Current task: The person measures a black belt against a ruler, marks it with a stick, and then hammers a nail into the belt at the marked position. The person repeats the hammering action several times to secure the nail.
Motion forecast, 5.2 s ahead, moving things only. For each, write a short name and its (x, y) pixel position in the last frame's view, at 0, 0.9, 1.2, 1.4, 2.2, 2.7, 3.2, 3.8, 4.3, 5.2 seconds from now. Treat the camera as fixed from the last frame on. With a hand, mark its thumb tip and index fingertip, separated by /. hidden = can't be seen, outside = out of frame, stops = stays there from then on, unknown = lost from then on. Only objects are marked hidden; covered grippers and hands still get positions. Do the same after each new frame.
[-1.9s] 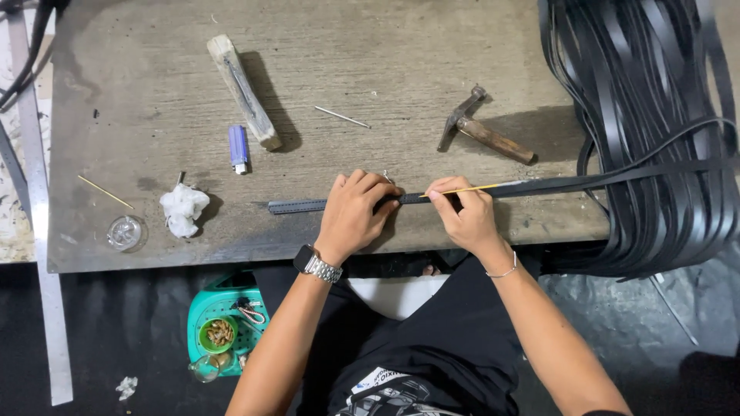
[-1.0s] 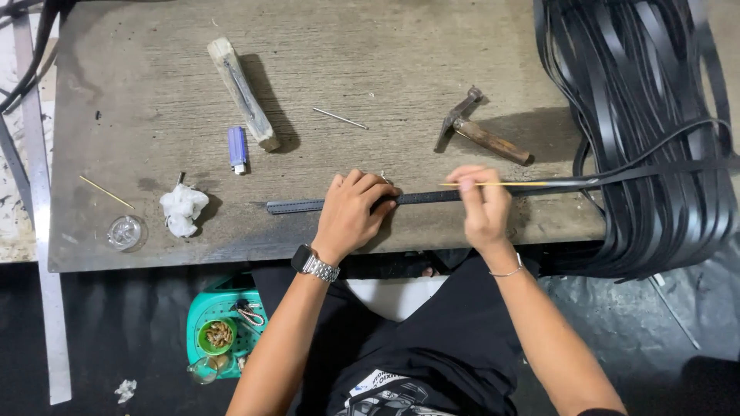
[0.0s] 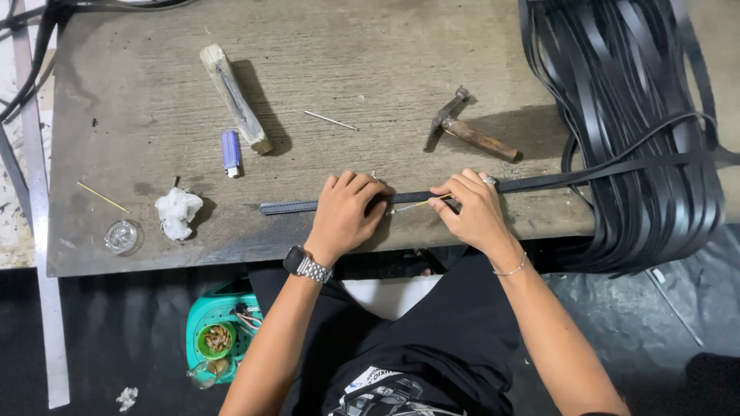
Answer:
long thin wooden marking stick: (421, 203) (482, 161) (466, 165) (461, 169) (486, 169) (533, 170) (478, 176) (504, 171) (565, 193) (407, 137)
black leather belt strap: (504, 187) (509, 185) (502, 182) (499, 182) (508, 184) (520, 182) (509, 185) (516, 184) (520, 186) (489, 185)
left hand: (387, 205)/(386, 193) (411, 202)/(409, 194) (410, 202)/(409, 194) (411, 203)/(409, 193) (411, 201)/(409, 192) (423, 201)/(422, 193) (424, 202)/(422, 194) (422, 203)/(417, 198) (424, 201)/(420, 195) (305, 209)/(306, 199)
right hand: (430, 201)/(435, 195) (440, 175)/(430, 189) (426, 180)/(423, 194) (423, 181)/(421, 196) (447, 179)/(443, 194) (485, 168)/(467, 181) (441, 184)/(438, 197) (465, 178)/(457, 194) (502, 180)/(481, 191) (429, 147)/(430, 142)

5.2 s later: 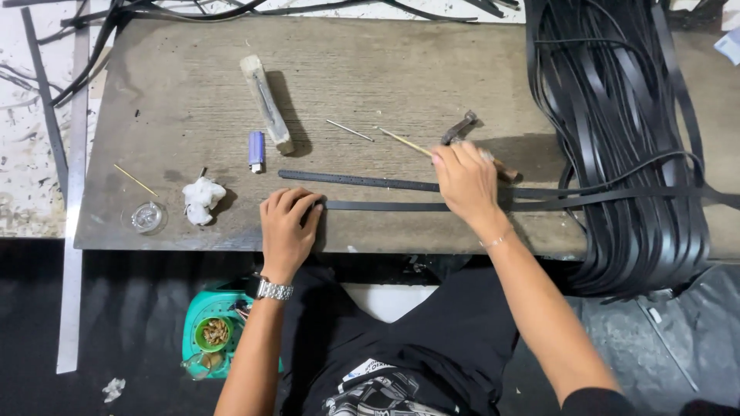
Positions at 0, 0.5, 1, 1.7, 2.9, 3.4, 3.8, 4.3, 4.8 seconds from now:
long thin wooden marking stick: (416, 147) (407, 128) stops
wooden-handled hammer: (465, 134) (465, 134) (465, 134) (465, 134) (476, 145) (507, 143) (460, 184) stops
black leather belt strap: (515, 207) (501, 200) (500, 202) (484, 205) (454, 64) (452, 63) (458, 67) (454, 60) (455, 60)
left hand: (318, 203)/(319, 194) (312, 200)/(313, 192) (313, 201)/(313, 194) (321, 211)/(319, 208) (387, 237)/(383, 253) (388, 235)/(382, 252) (394, 237)/(384, 256) (383, 235)/(371, 242) (357, 140)/(354, 133)

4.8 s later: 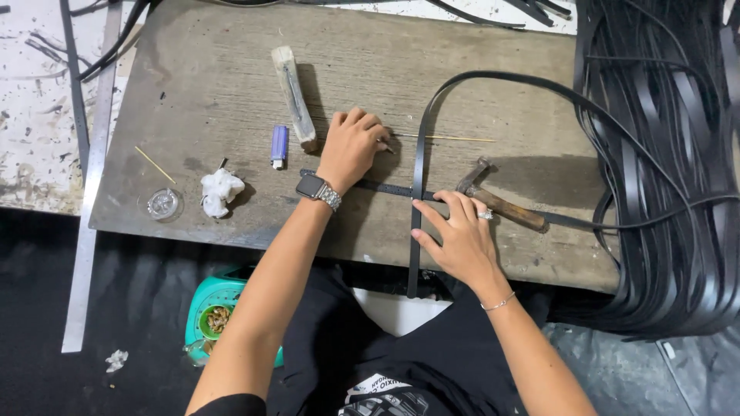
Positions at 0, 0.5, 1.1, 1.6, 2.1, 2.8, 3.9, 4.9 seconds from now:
wooden-handled hammer: (495, 202) (495, 202) (495, 202) (495, 202) (495, 202) (495, 202) (489, 198) (464, 233)
nail-like metal punch: (386, 140) (390, 191) (385, 237) (388, 237) (388, 205) (407, 205) (419, 210) (419, 225)
left hand: (383, 146)/(381, 139) (384, 195)/(394, 192) (369, 248)/(390, 233) (390, 268)/(388, 222) (397, 200)/(394, 208) (410, 199)/(411, 200) (420, 216)/(425, 213) (414, 219)/(421, 225)
right hand: (413, 231)/(416, 204) (408, 237)/(417, 203) (405, 248)/(417, 207) (405, 248)/(418, 207) (403, 250)/(418, 204) (405, 250)/(420, 204) (484, 206)/(502, 193) (467, 247)/(469, 224)

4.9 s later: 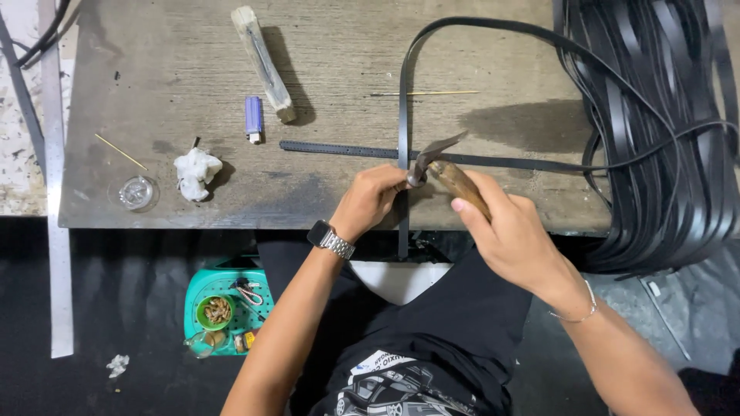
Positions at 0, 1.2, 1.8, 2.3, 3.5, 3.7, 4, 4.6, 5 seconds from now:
wooden-handled hammer: (457, 185) (491, 132) stops
nail-like metal punch: (410, 183) (392, 160) (396, 163) (406, 170) (407, 171) (404, 170) (385, 161) (392, 161) (405, 169)
left hand: (404, 179)/(412, 185) (399, 166)/(403, 168) (401, 169)/(406, 169) (407, 179)/(414, 175) (402, 178)/(411, 173) (402, 176)/(409, 170) (387, 159)/(394, 161) (398, 168)/(403, 169) (403, 176)/(411, 170)
right hand: (461, 198)/(461, 176) (398, 214)/(406, 172) (398, 213)/(407, 172) (496, 139)/(510, 138) (484, 153)/(497, 131) (411, 188)/(417, 151) (393, 212)/(403, 170) (393, 212)/(403, 170) (485, 150)/(506, 134)

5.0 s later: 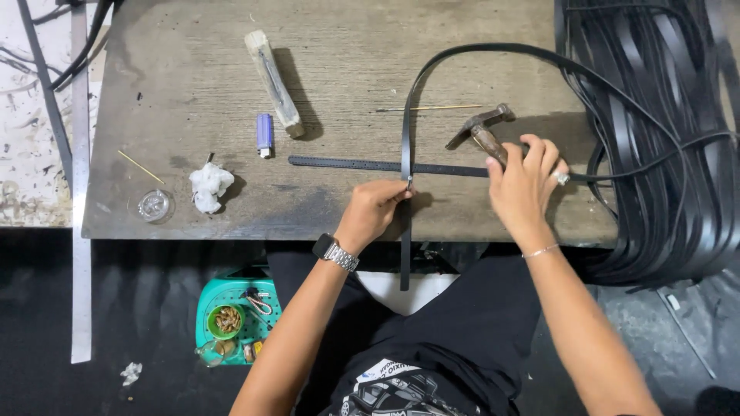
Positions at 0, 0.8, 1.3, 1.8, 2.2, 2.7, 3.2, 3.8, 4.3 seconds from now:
wooden-handled hammer: (493, 146) (451, 196) (490, 147) (492, 148) (492, 148) (492, 148) (483, 158) (455, 195) (484, 145)
nail-like metal punch: (409, 184) (410, 193) (410, 185) (392, 175) (399, 178) (404, 184) (408, 186) (413, 192) (408, 184)
right hand: (488, 164)/(509, 148) (464, 213)/(469, 211) (487, 168)/(500, 145) (401, 227)/(409, 186) (401, 227)/(410, 187) (421, 203)/(431, 173) (484, 175)/(494, 171) (468, 214)/(473, 211) (479, 168)/(489, 146)

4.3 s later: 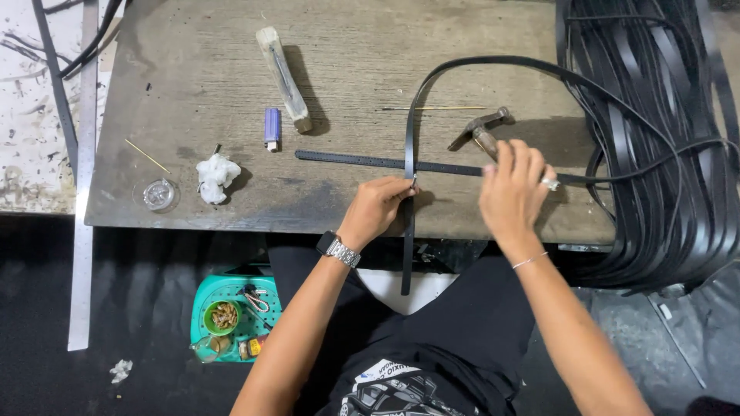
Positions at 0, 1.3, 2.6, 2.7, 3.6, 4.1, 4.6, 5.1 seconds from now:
wooden-handled hammer: (490, 146) (494, 146) (491, 147) (491, 144) (491, 144) (491, 145) (458, 186) (493, 161)
nail-like metal punch: (414, 181) (411, 182) (412, 182) (412, 183) (400, 172) (408, 183) stops
right hand: (484, 168)/(495, 147) (484, 166)/(505, 152) (488, 168)/(499, 147) (457, 179)/(462, 152) (400, 228)/(414, 187) (489, 164)/(506, 158) (459, 202)/(464, 201) (487, 175)/(500, 170)

